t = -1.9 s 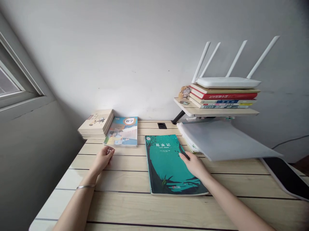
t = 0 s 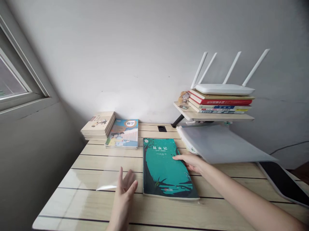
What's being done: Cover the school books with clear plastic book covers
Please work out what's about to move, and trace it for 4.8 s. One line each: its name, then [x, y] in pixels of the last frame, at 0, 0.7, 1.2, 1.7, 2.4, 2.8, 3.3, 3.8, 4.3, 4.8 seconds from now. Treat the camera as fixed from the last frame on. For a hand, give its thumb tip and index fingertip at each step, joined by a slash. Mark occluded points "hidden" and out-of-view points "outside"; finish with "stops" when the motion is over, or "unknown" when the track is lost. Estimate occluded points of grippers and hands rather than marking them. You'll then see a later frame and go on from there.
green paperback book: [166, 167] hidden hidden [158, 187] [159, 186] [159, 186] [159, 187] [157, 176] [152, 172] [154, 169]
clear plastic book cover: [126, 168] [146, 153] [151, 150] [152, 151] [151, 150] [151, 151] [152, 151] [145, 135] [143, 134] [147, 127]
left hand: [135, 181]/[120, 169] [135, 160]/[124, 143] [132, 146]/[125, 140] [132, 147]/[126, 143] [131, 148]/[126, 143] [131, 148]/[126, 144] [131, 148]/[126, 144] [125, 141]/[129, 143] [130, 146]/[125, 138] [132, 148]/[131, 139]

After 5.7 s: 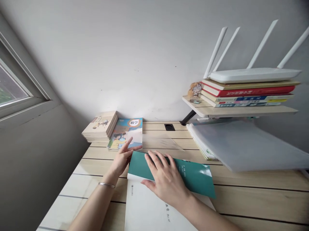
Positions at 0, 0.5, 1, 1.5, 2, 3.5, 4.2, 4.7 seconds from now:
green paperback book: [167, 196] [167, 195] [163, 190] [163, 184] [165, 184] stops
clear plastic book cover: [158, 145] [159, 144] [159, 142] [153, 136] [158, 137] stops
left hand: [134, 151]/[132, 138] [133, 152]/[133, 138] [137, 153]/[137, 140] [135, 148]/[133, 138] [135, 148]/[131, 137] [136, 147]/[134, 147] [134, 148]/[132, 146] [134, 149]/[132, 147]
right hand: [143, 181]/[145, 155] [144, 177]/[145, 154] [141, 172]/[141, 151] [170, 150]/[169, 144] [181, 144]/[181, 150] [185, 142]/[184, 147] [185, 144]/[188, 147] [186, 142]/[187, 146]

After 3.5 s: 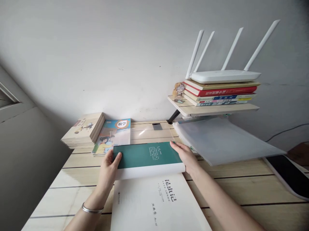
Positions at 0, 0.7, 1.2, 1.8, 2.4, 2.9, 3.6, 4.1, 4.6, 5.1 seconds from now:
left hand: [122, 152]/[121, 151] [120, 153]/[119, 150] [120, 154]/[118, 152] [121, 155]/[117, 153] [119, 155]/[116, 153] [118, 153]/[117, 151] [119, 152]/[117, 151] [120, 152]/[119, 151] [117, 151]/[118, 156] [117, 153]/[116, 160]

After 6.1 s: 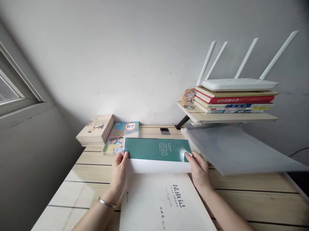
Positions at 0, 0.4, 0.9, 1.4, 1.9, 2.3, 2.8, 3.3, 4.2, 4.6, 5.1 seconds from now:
clear plastic book cover: [156, 144] [156, 143] [156, 142] [156, 142] [157, 142] [158, 142] [158, 139] [157, 138] [157, 140] [159, 141] [150, 142]
left hand: [128, 152]/[126, 160] [128, 153]/[128, 156] [127, 153]/[127, 160] [127, 153]/[127, 160] [127, 152]/[128, 158] [127, 152]/[127, 158] [132, 148]/[131, 148] [132, 147]/[131, 150] [133, 151]/[130, 148] [132, 158]/[132, 150] [136, 153]/[134, 147]
right hand: [186, 154]/[189, 160] [185, 153]/[189, 162] [185, 152]/[190, 162] [184, 153]/[188, 161] [184, 153]/[190, 162] [184, 152]/[189, 161] [185, 148]/[189, 158] [183, 147]/[185, 154] [181, 154]/[183, 149] [183, 156]/[185, 152] [192, 186]/[195, 183]

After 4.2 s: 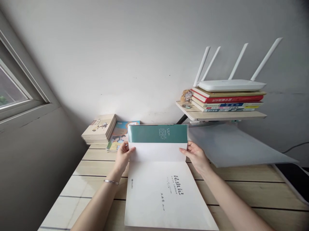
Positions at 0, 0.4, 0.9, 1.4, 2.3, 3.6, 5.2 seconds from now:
green paperback book: [161, 173] [161, 174] [159, 178] [160, 177] [148, 153] [163, 157] [173, 156]
clear plastic book cover: [158, 137] [159, 138] [151, 139] [151, 139] [120, 147] [157, 150] [173, 156]
left hand: [136, 147]/[132, 144] [135, 152]/[134, 146] [138, 148]/[136, 144] [137, 147]/[134, 145] [129, 161]/[126, 160] [158, 135]/[157, 129] [149, 138]/[148, 138]
right hand: [179, 148]/[181, 144] [181, 151]/[183, 147] [190, 177]/[192, 176] [185, 180]/[192, 184] [162, 136]/[160, 133] [174, 140]/[164, 137] [182, 144]/[176, 145]

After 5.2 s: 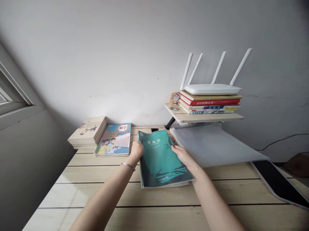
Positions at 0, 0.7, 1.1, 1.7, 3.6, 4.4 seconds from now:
green paperback book: [162, 158] [155, 160] [153, 159] [153, 159] [155, 158] [160, 141]
clear plastic book cover: [162, 158] [155, 160] [153, 159] [153, 159] [155, 158] [160, 141]
left hand: [139, 140]/[138, 141] [159, 159]/[155, 147] [173, 176]/[167, 159] [165, 204]/[165, 177] [141, 154]/[137, 152] [131, 146]/[133, 149]
right hand: [170, 146]/[165, 147] [165, 150]/[162, 146] [164, 152]/[162, 147] [152, 161]/[149, 150] [166, 149]/[165, 147] [159, 137]/[161, 133]

